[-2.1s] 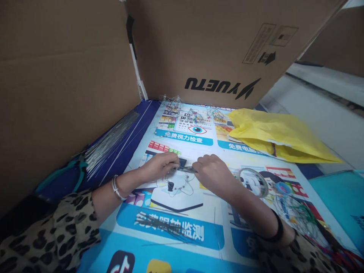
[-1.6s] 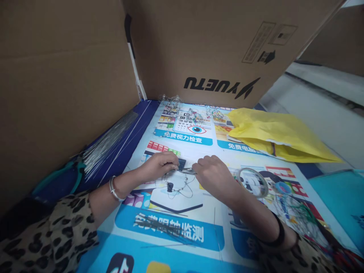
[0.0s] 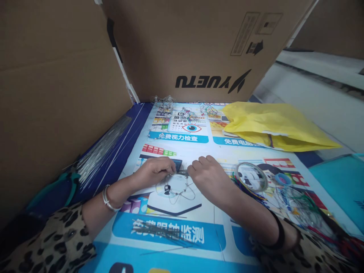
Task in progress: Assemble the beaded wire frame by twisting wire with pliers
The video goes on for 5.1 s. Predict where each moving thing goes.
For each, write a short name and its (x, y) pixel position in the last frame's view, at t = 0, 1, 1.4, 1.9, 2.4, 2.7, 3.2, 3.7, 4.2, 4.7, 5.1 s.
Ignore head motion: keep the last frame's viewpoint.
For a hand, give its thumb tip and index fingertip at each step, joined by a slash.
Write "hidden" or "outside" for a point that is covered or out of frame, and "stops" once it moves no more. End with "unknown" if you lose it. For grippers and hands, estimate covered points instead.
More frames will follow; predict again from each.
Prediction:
yellow-handled needle-nose pliers: (187, 173) (188, 171) (192, 168) (202, 176) (196, 171) (192, 169) (190, 169) (194, 169) (193, 176) (190, 175) (194, 178)
left hand: (168, 170)/(170, 178) (170, 170)/(172, 177) (170, 169)/(173, 176) (175, 172)/(177, 174) (178, 174)/(181, 177) (172, 178)/(181, 181) (175, 182)/(174, 185) (177, 174)/(179, 176) (175, 173)/(178, 175) (175, 171)/(176, 174) (175, 174)/(175, 178)
right hand: (195, 173)/(194, 176) (195, 171)/(195, 174) (199, 168)/(199, 172) (210, 177)/(209, 181) (204, 172)/(203, 175) (200, 171)/(199, 173) (196, 171)/(196, 173) (201, 169)/(202, 173) (201, 175)/(202, 178) (197, 175)/(198, 179) (201, 177)/(201, 180)

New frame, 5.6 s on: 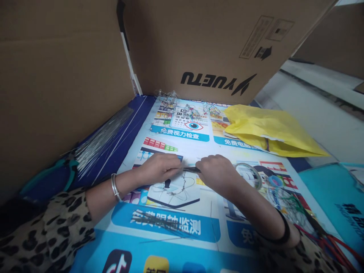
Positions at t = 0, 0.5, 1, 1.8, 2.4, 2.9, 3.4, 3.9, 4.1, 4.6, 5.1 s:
right hand: (203, 169)/(203, 172) (201, 169)/(204, 173) (203, 170)/(204, 172) (202, 170)/(205, 173) (201, 171)/(201, 172) (199, 174)/(198, 177) stops

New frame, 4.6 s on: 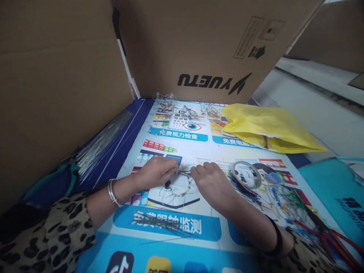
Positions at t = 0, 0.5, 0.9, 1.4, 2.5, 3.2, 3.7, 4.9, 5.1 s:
yellow-handled needle-nose pliers: (190, 174) (190, 173) (190, 173) (190, 172) (195, 172) (199, 167) (198, 169) (175, 232) (174, 234)
beaded wire frame: (177, 185) (177, 185) (177, 185) (177, 184) (176, 182) (176, 182) (176, 181) (173, 174) (173, 174)
left hand: (175, 168)/(174, 173) (175, 169)/(174, 172) (175, 169)/(173, 173) (175, 169)/(173, 174) (175, 167)/(176, 170) (177, 168)/(177, 170) (175, 164)/(175, 165) (168, 154)/(167, 156) (168, 153)/(167, 155)
right hand: (199, 177)/(197, 178) (198, 176)/(196, 178) (198, 174)/(197, 178) (198, 175)/(196, 178) (201, 173)/(199, 174) (200, 169)/(201, 169) (197, 172)/(200, 170) (182, 234)/(183, 228) (184, 232)/(185, 231)

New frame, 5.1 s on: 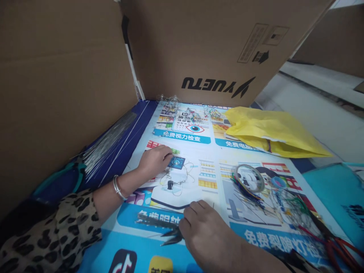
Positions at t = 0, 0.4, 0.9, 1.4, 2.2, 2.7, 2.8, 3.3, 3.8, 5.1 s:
yellow-handled needle-nose pliers: (177, 235) (185, 230) (208, 189) (204, 186) (201, 171) (202, 166) stops
beaded wire frame: (176, 175) (176, 173) (182, 179) (183, 178) (182, 181) (182, 178) (182, 178) (181, 178) (181, 179) (177, 177)
left hand: (171, 155)/(171, 156) (171, 153)/(172, 156) (179, 183)/(184, 188) (179, 182)/(179, 184) (177, 170)/(181, 175) (186, 170)/(183, 173) (186, 169)/(183, 173) (187, 167)/(182, 172) (189, 168)/(183, 170) (177, 158)/(169, 160)
right hand: (186, 233)/(187, 232) (193, 233)/(191, 229) (207, 195)/(206, 199) (198, 193)/(201, 197) (194, 181)/(194, 180) (191, 174)/(192, 172) (190, 174)/(192, 172) (189, 174)/(191, 173) (189, 173)/(191, 173) (196, 169)/(197, 163)

